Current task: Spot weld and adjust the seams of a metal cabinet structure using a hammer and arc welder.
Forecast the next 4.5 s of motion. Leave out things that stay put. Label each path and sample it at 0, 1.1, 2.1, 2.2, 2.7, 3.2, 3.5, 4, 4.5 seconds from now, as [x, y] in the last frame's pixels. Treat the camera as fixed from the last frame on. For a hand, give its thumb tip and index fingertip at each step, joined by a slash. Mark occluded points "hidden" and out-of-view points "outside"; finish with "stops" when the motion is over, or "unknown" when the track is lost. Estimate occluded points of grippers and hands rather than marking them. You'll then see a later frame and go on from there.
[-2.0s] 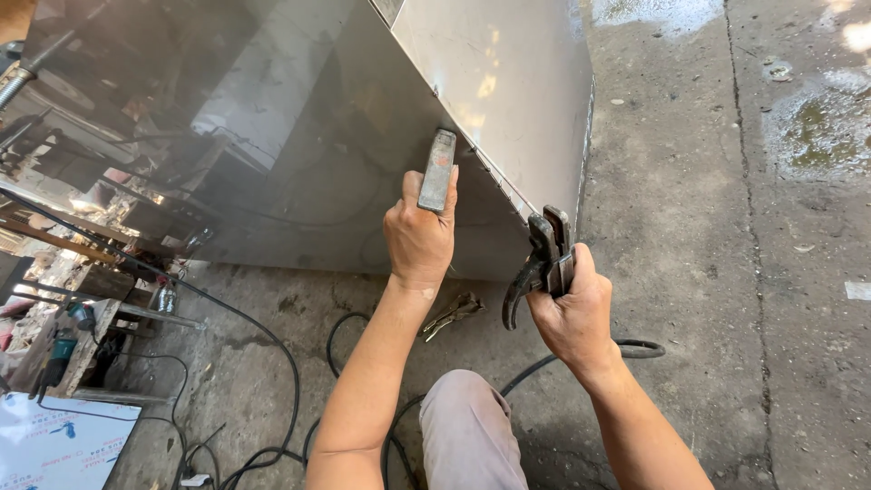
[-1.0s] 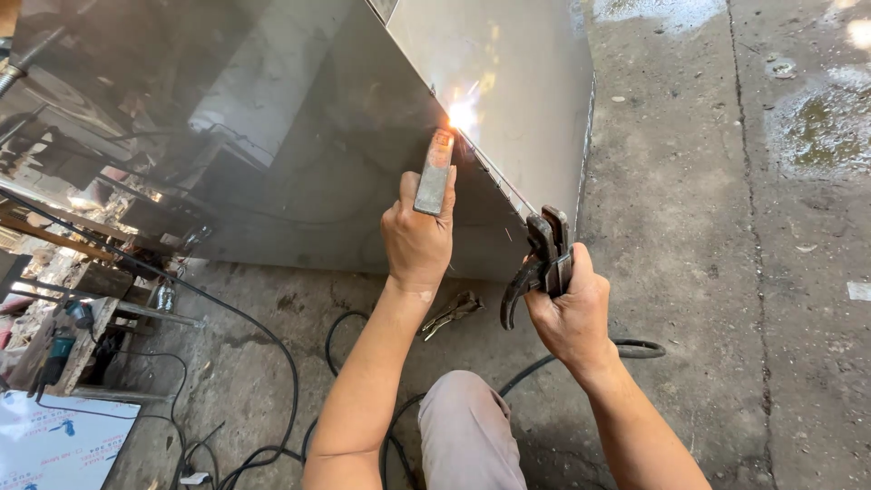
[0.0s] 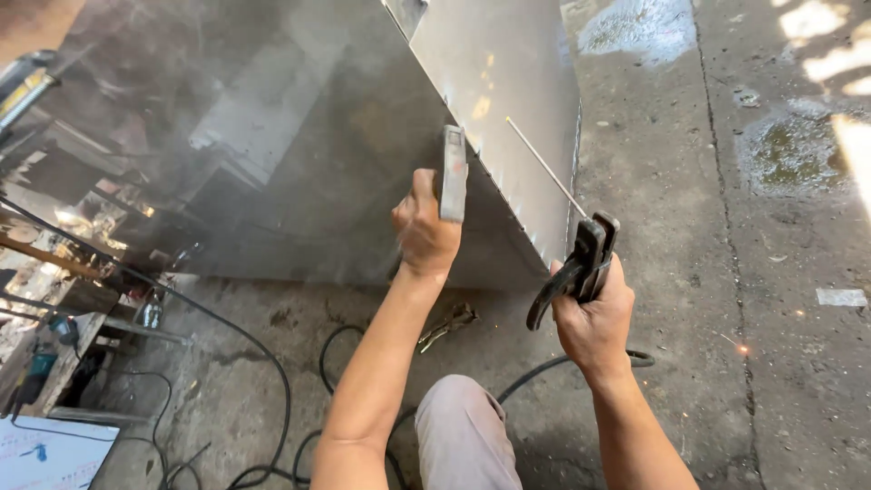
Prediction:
yellow-handled steel hammer: [449, 180] [372, 74] [451, 16] outside outside [384, 106] [277, 232] [379, 223] [423, 229]
black electrode holder with welding rod and cable: [589, 261] [607, 242] [816, 89] [846, 51] outside outside [677, 34] [612, 178] [639, 137]
left hand: [453, 170]/[438, 172] [428, 66]/[385, 74] [471, 10]/[442, 14] outside outside [451, 87]/[425, 88] [321, 197]/[309, 199] [404, 192]/[397, 212] [454, 204]/[417, 228]
right hand: [554, 263]/[576, 263] [567, 255]/[586, 256] [724, 111]/[768, 108] [753, 82]/[808, 75] outside outside [638, 96]/[643, 74] [597, 220]/[600, 202] [596, 173]/[614, 163]

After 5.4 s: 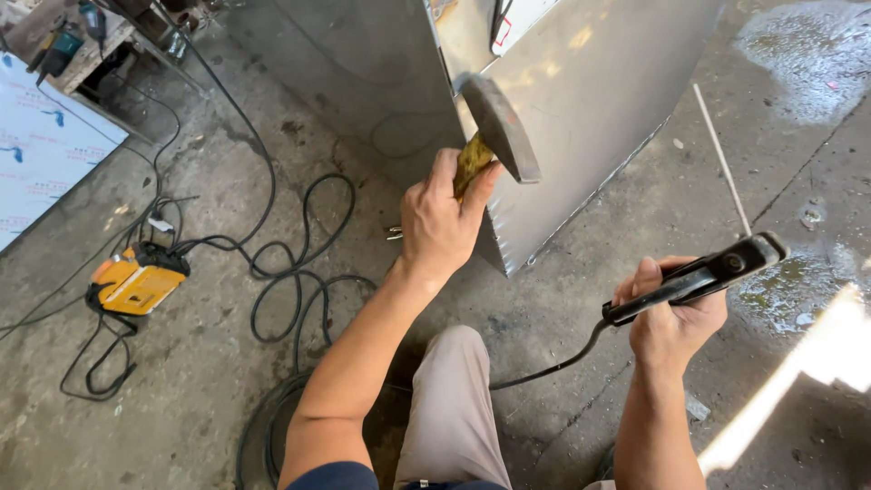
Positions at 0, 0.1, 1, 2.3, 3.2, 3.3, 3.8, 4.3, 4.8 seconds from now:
yellow-handled steel hammer: [479, 152] [488, 152] [446, 145] [461, 152] [460, 158] [461, 157] [442, 150] [440, 143] [465, 171]
black electrode holder with welding rod and cable: [697, 278] [706, 283] [578, 285] [572, 287] [570, 279] [572, 280] [589, 284] [598, 283] [588, 280]
left hand: [504, 181]/[476, 180] [507, 170]/[480, 170] [445, 168]/[445, 176] [457, 183]/[453, 185] [458, 186]/[453, 190] [460, 186]/[453, 189] [453, 175]/[457, 202] [448, 160]/[461, 177] [458, 179]/[463, 183]
right hand: [648, 265]/[657, 270] [656, 265]/[664, 271] [547, 300]/[572, 278] [544, 285]/[571, 285] [522, 296]/[570, 259] [545, 279]/[573, 263] [553, 279]/[579, 274] [557, 274]/[575, 279] [554, 277]/[579, 270]

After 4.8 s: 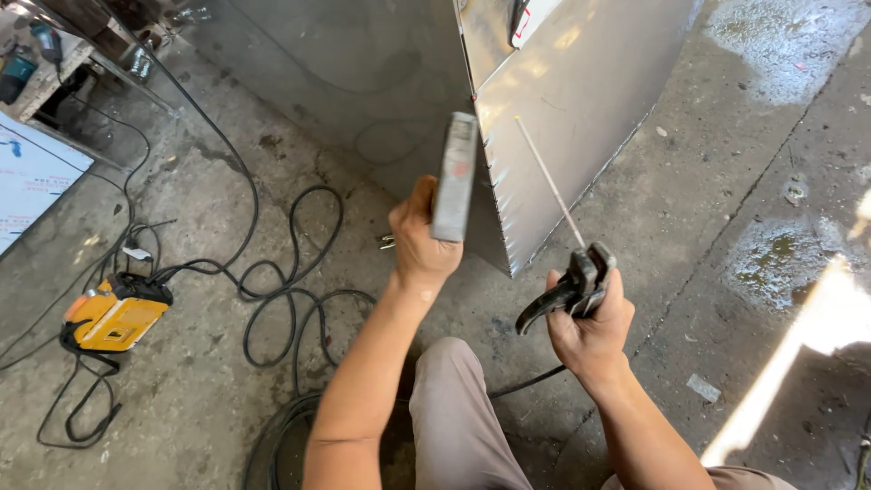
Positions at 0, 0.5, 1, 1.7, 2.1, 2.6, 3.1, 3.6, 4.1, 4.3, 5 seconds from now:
yellow-handled steel hammer: [450, 182] [475, 176] [453, 177] [456, 175] [456, 174] [457, 175] [454, 179] [434, 225] [426, 187] [410, 194] [282, 329]
black electrode holder with welding rod and cable: [584, 282] [630, 266] [573, 288] [565, 289] [564, 288] [564, 286] [577, 293] [603, 286] [628, 273] [679, 253] [802, 233]
left hand: [446, 191]/[449, 194] [506, 197]/[453, 204] [459, 203]/[442, 204] [458, 201]/[449, 209] [459, 202]/[448, 211] [462, 204]/[449, 214] [457, 205]/[449, 209] [454, 219]/[457, 225] [438, 203]/[448, 217] [425, 198]/[429, 205] [283, 280]/[302, 315]
right hand: [549, 281]/[573, 272] [586, 264]/[604, 271] [545, 288]/[570, 276] [536, 290]/[562, 288] [536, 288]/[562, 288] [538, 290]/[561, 283] [544, 290]/[566, 278] [558, 277]/[576, 281] [582, 273]/[601, 278] [625, 246]/[644, 252] [754, 255]/[783, 236]

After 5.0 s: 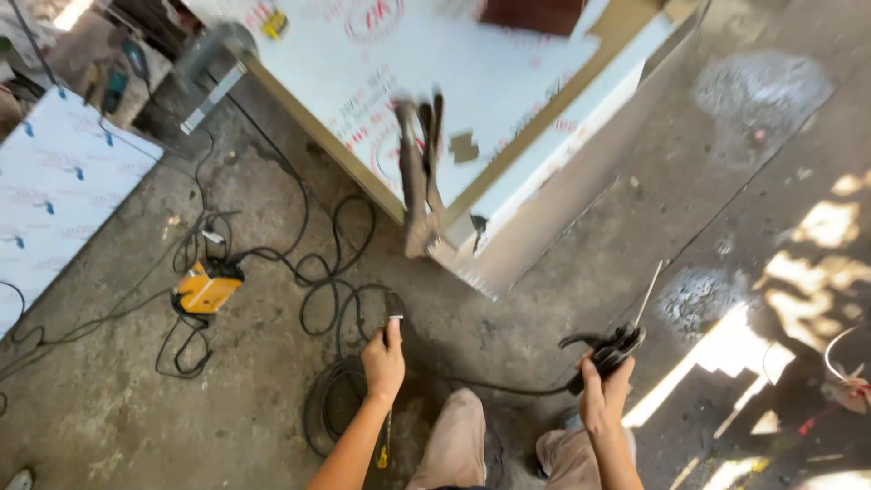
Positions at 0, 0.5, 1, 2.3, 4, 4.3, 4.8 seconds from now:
yellow-handled steel hammer: [391, 340] [399, 173] [444, 163] hidden hidden hidden hidden
black electrode holder with welding rod and cable: [610, 355] [563, 436] [427, 363] [588, 296] hidden hidden hidden
left hand: [395, 321]/[397, 331] [438, 174]/[424, 168] [475, 196]/[472, 180] [249, 345]/[252, 348] outside outside outside
right hand: [590, 359]/[604, 353] [541, 429]/[556, 415] [405, 371]/[426, 348] [575, 270]/[585, 287] [404, 197]/[413, 210] [321, 172]/[318, 185] [306, 220]/[305, 221]

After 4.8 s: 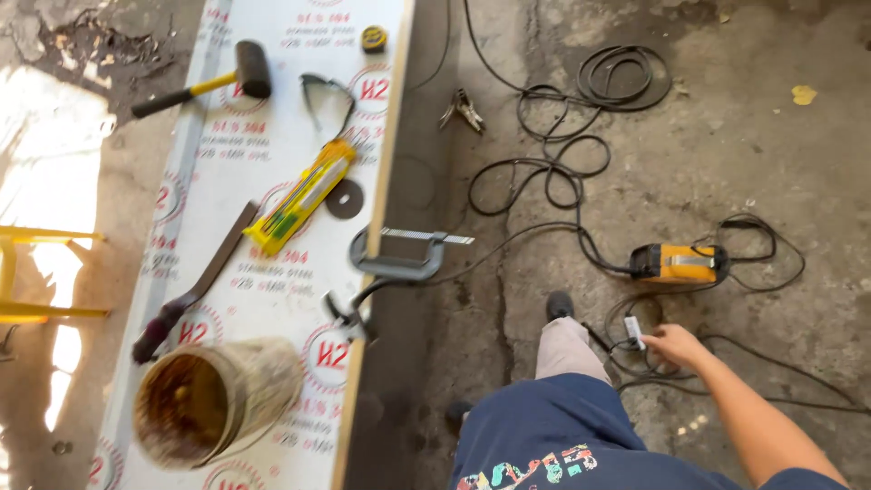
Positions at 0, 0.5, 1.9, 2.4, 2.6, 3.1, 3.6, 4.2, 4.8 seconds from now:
dark blue cloth: outside [343, 224] [455, 414] outside outside outside outside outside outside
left hand: [37, 385]/[42, 375] [307, 205]/[311, 231] [632, 488]/[646, 484] outside outside outside outside outside outside
right hand: [640, 337]/[644, 341] [623, 261]/[624, 257] [447, 402]/[429, 405] outside outside outside outside outside outside

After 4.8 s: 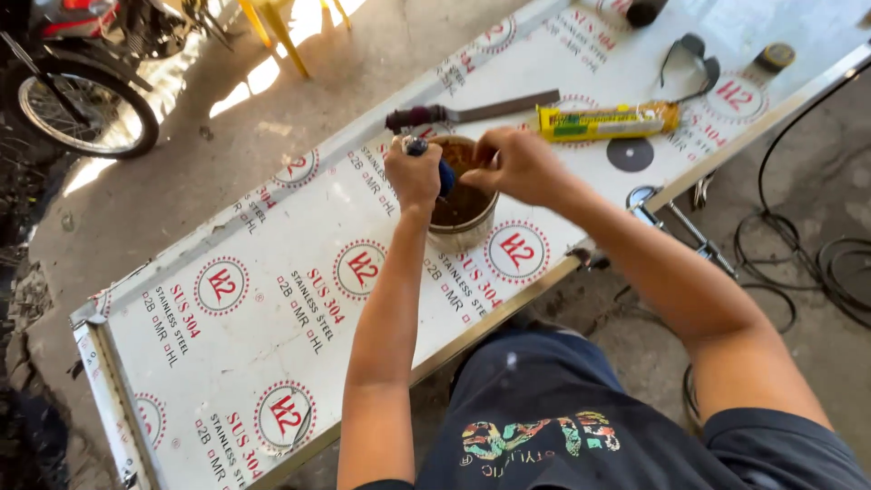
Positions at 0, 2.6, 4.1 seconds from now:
dark blue cloth: [433, 166] outside outside
left hand: [431, 144]/[420, 146] outside outside
right hand: [468, 184]/[481, 163] outside outside

